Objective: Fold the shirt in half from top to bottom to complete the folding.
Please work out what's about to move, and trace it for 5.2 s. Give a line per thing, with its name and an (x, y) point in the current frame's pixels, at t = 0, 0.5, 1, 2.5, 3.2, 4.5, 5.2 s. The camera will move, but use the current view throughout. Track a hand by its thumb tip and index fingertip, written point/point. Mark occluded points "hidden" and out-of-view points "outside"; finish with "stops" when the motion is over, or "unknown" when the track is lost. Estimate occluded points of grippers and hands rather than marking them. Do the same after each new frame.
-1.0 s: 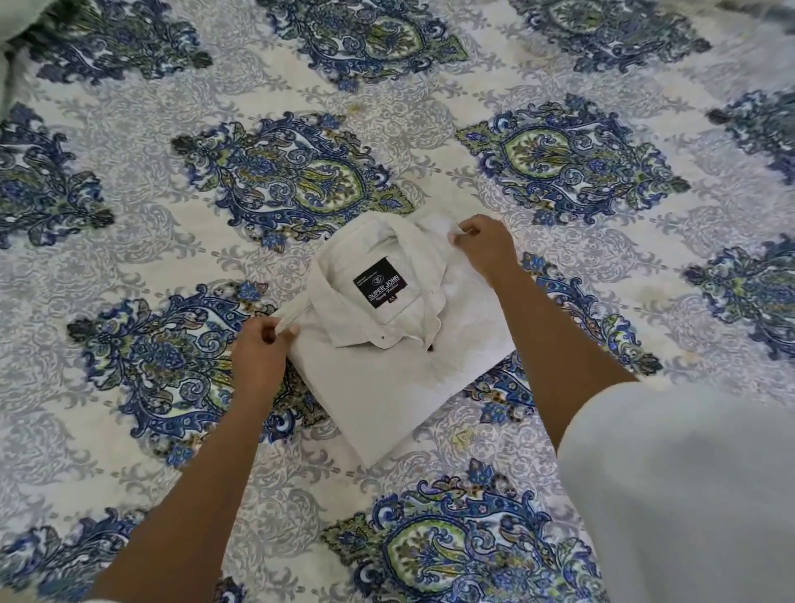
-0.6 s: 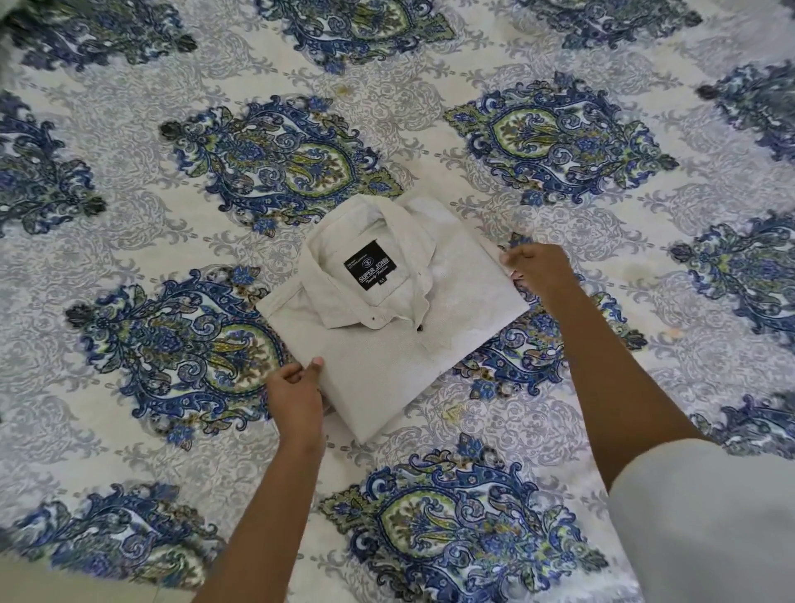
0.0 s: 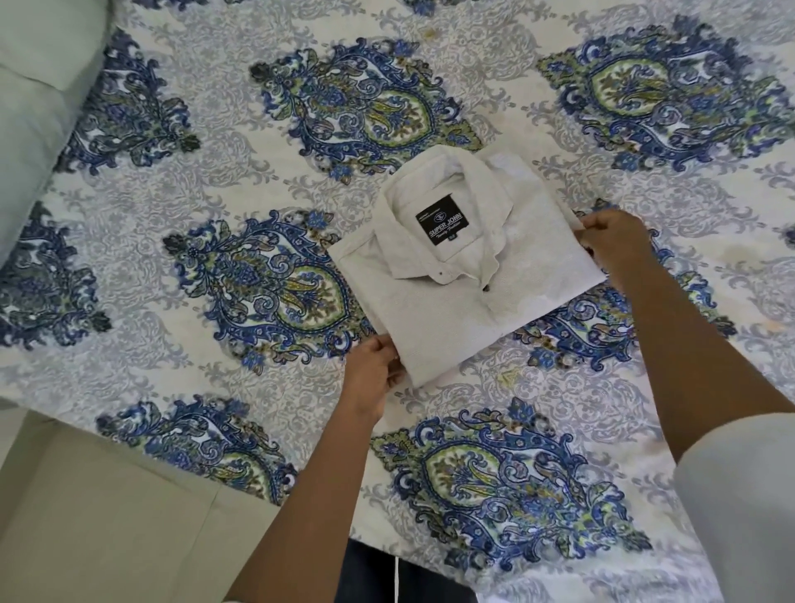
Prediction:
folded off-white collared shirt: (462, 259) (461, 260) (457, 264) (532, 373) hidden hidden hidden
left hand: (400, 343)/(406, 344) (394, 334)/(400, 334) (394, 358)/(397, 358) (424, 339)/(423, 310) unknown
right hand: (573, 234)/(570, 225) (580, 241)/(572, 235) (581, 242)/(573, 246) (679, 373)/(674, 372) unknown

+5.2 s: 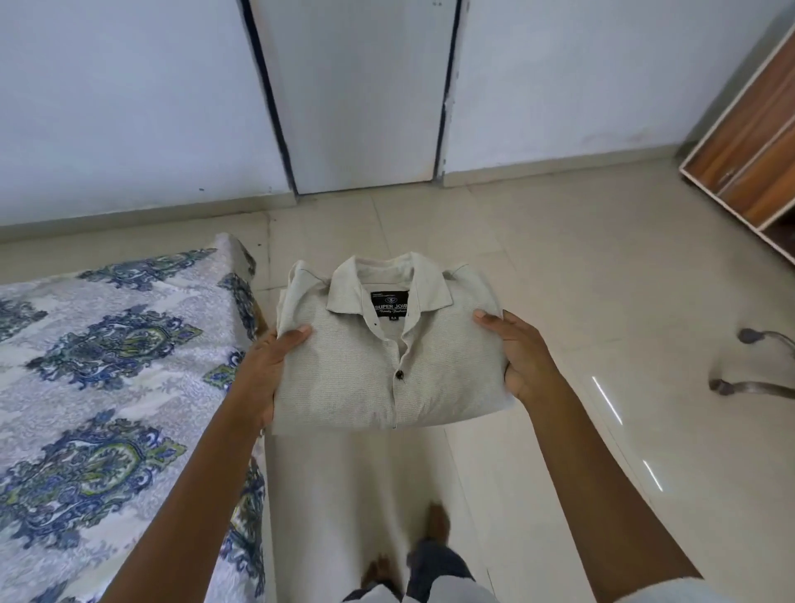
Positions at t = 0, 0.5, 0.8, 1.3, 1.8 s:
folded off-white collared shirt: (394, 351) (293, 253) (215, 243) (158, 271) (179, 294)
left hand: (310, 326)/(316, 318) (217, 261)/(221, 258) (152, 266)/(157, 268) (148, 308)/(139, 307) (181, 327)/(171, 330)
right hand: (472, 314)/(472, 311) (329, 201)/(329, 203) (237, 194)/(237, 196) (153, 232)/(161, 236) (169, 261)/(178, 263)

